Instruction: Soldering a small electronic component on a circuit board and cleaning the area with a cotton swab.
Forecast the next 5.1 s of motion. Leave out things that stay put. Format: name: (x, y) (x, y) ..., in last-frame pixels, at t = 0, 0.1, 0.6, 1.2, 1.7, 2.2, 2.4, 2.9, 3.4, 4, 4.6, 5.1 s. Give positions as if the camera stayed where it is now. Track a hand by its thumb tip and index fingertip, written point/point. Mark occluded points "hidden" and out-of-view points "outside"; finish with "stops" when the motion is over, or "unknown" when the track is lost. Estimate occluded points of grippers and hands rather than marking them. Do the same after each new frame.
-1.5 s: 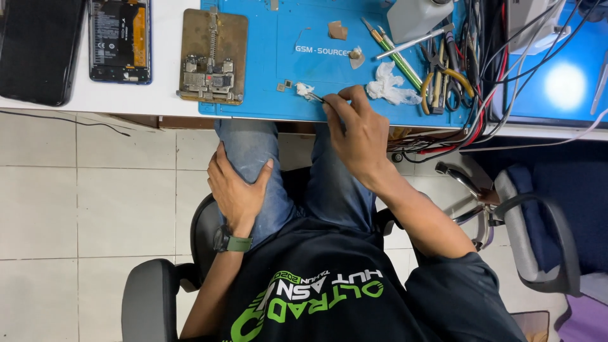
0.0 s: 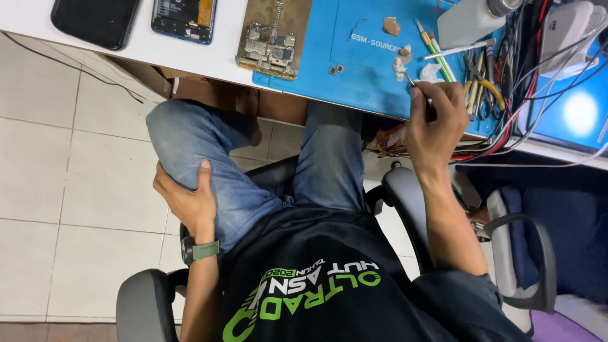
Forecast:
metal tweezers: (414, 86) (390, 95) (351, 96) hidden hidden hidden (284, 126) (435, 141) (356, 118) (316, 114) (283, 123) (263, 132)
small white cotton wad: (400, 68) (374, 81) (337, 86) hidden hidden hidden hidden hidden hidden hidden hidden hidden
crumpled white tissue: (430, 74) (430, 74) (430, 74) (430, 74) (430, 74) (430, 74) (430, 74) (430, 74) (430, 74) (404, 81) (393, 67) (381, 53)
left hand: (205, 159)/(160, 160) (205, 159)/(161, 159) (204, 161)/(158, 162) (201, 166)/(150, 164) (187, 163)/(146, 156) (208, 162)/(160, 159) (211, 154)/(195, 153) (339, 157)/(338, 154) (372, 119)/(375, 114) (320, 109)/(329, 113) (280, 129)/(287, 146) (262, 136)/(265, 133)
right hand: (417, 88)/(411, 86) (401, 95)/(395, 92) (358, 104)/(356, 101) (184, 59)/(196, 62) (151, 64)/(165, 79) (228, 85)/(234, 102) (281, 134)/(281, 132) (436, 150)/(436, 143) (393, 127)/(401, 113) (411, 99)/(401, 90) unknown

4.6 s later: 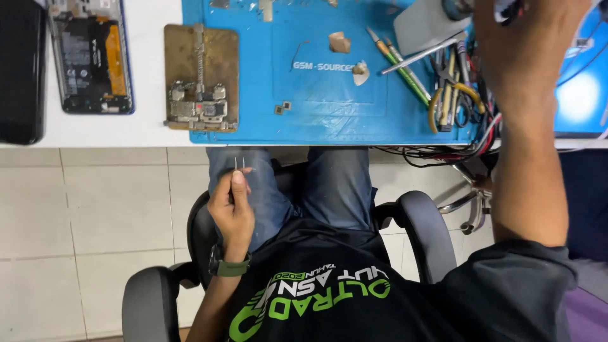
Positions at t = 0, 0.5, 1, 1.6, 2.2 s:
metal tweezers: (239, 167) (223, 176) (228, 178) (232, 176) (236, 174)
crumpled white tissue: (344, 96) (325, 90) (305, 114) (321, 112) (298, 90)
left hand: (237, 176)/(250, 187) (221, 183)/(227, 174) (225, 184)/(231, 175) (230, 181)/(234, 174) (234, 180)/(238, 173)

